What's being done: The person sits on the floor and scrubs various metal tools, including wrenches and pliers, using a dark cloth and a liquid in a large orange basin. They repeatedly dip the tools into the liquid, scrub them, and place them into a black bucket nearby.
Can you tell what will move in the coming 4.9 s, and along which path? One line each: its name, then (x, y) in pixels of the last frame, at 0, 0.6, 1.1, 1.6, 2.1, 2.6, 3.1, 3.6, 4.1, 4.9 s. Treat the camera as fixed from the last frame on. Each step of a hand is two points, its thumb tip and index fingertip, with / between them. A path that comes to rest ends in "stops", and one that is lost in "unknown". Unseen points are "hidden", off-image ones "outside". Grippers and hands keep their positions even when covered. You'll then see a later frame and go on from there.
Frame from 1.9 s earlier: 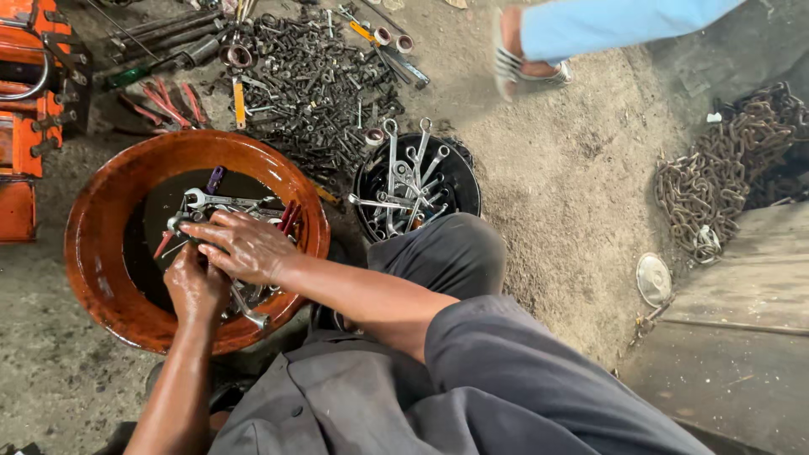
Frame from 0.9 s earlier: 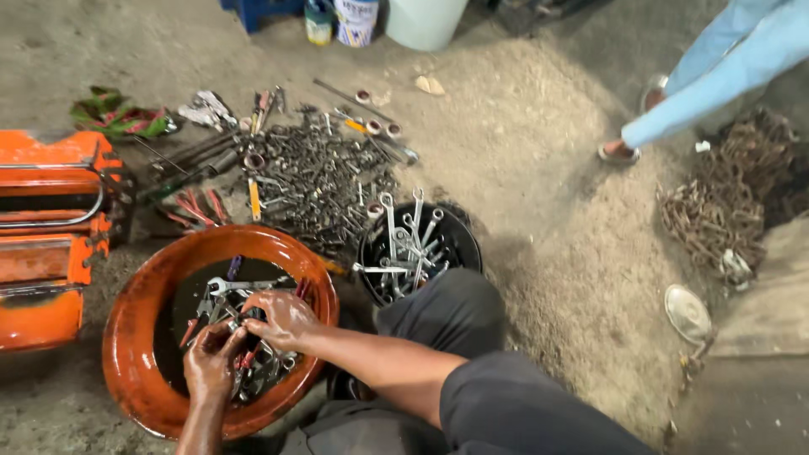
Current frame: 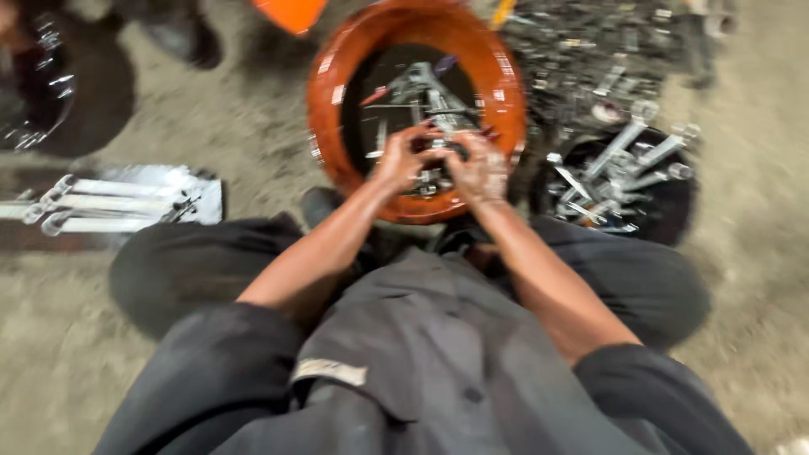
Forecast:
dark scrubbing cloth: (455, 150) (465, 148) (447, 164) (438, 169) (435, 165) (426, 157) (423, 151) (417, 153) (430, 171) (439, 167)
small metal socket: (437, 144) (456, 145) (437, 154) (431, 159) hidden hidden hidden hidden hidden hidden
left hand: (435, 155)/(434, 136) (444, 147)/(438, 145) (429, 157)/(422, 155) (419, 157)/(418, 158) (426, 160)/(424, 157) (411, 152)/(410, 146) (428, 160)/(419, 153) (430, 162)/(418, 160) (432, 166)/(436, 159) (420, 155)/(424, 153)
right hand: (444, 148)/(451, 138) (462, 155)/(457, 132) (442, 172)/(435, 146) (439, 170)/(431, 152) (438, 175)/(427, 147) (434, 171)/(435, 145) (443, 176)/(443, 148) (449, 164)/(446, 148) outside (786, 75)/(738, 69)

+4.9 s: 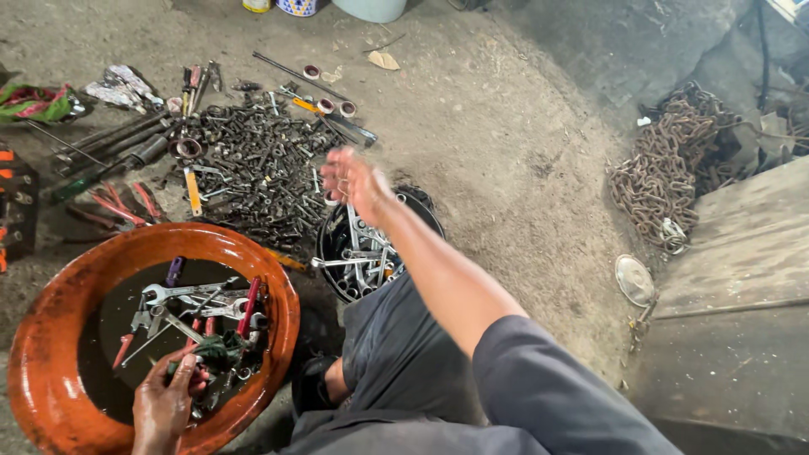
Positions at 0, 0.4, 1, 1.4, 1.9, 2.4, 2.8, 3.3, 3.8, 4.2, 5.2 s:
dark scrubbing cloth: (220, 350) (222, 349) (207, 365) (219, 345) (219, 318) (235, 307) (240, 306) (247, 307) (246, 320) (246, 305) (188, 315)
long silver wrench: hidden hidden hidden hidden hidden hidden (184, 363) (175, 337) (168, 336) (202, 324) (163, 311)
left hand: (190, 358)/(195, 352) (200, 360)/(202, 352) (204, 357)/(204, 352) (193, 358)/(185, 356) (205, 372)/(200, 375) (197, 373)/(192, 379) (146, 380)/(151, 381) (120, 375)/(130, 375) (110, 380)/(124, 379) (157, 376)/(156, 360) (175, 307)/(161, 289)
right hand: (347, 150)/(332, 158) (283, 268)/(280, 247) (221, 361)/(210, 349) (215, 330)/(214, 320) (225, 326)/(223, 311) (243, 323)/(243, 308) (243, 315)/(243, 303) (247, 303)/(251, 292) (244, 303)/(242, 287) (238, 273)/(228, 276) (186, 306)/(185, 296)

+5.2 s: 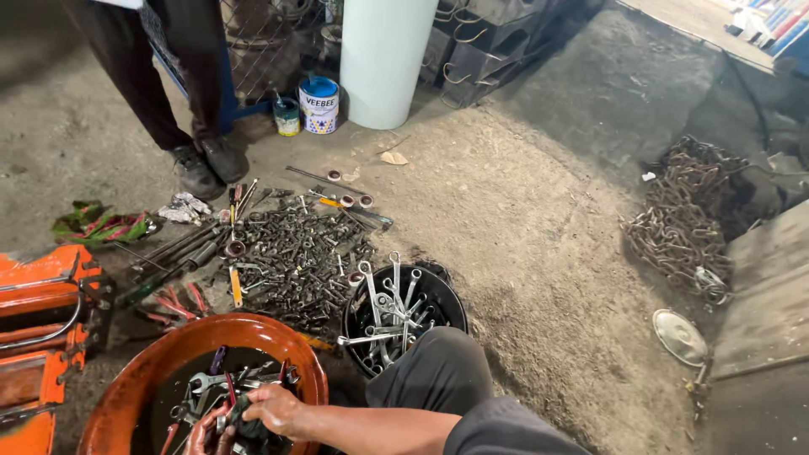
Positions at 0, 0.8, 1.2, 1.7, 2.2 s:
dark scrubbing cloth: (245, 422) outside (236, 410) (248, 417) (230, 433)
long silver wrench: (225, 417) (221, 420) (219, 421) (239, 424) (224, 442)
left hand: (236, 411)/(226, 394) (205, 442)/(189, 429) (231, 431)/(213, 422) (247, 420)/(239, 415) (193, 448)/(198, 449)
right hand: (244, 412)/(244, 403) (252, 384)/(229, 399) (239, 418)/(236, 412) (252, 425)/(247, 409) (238, 446)/(235, 425)

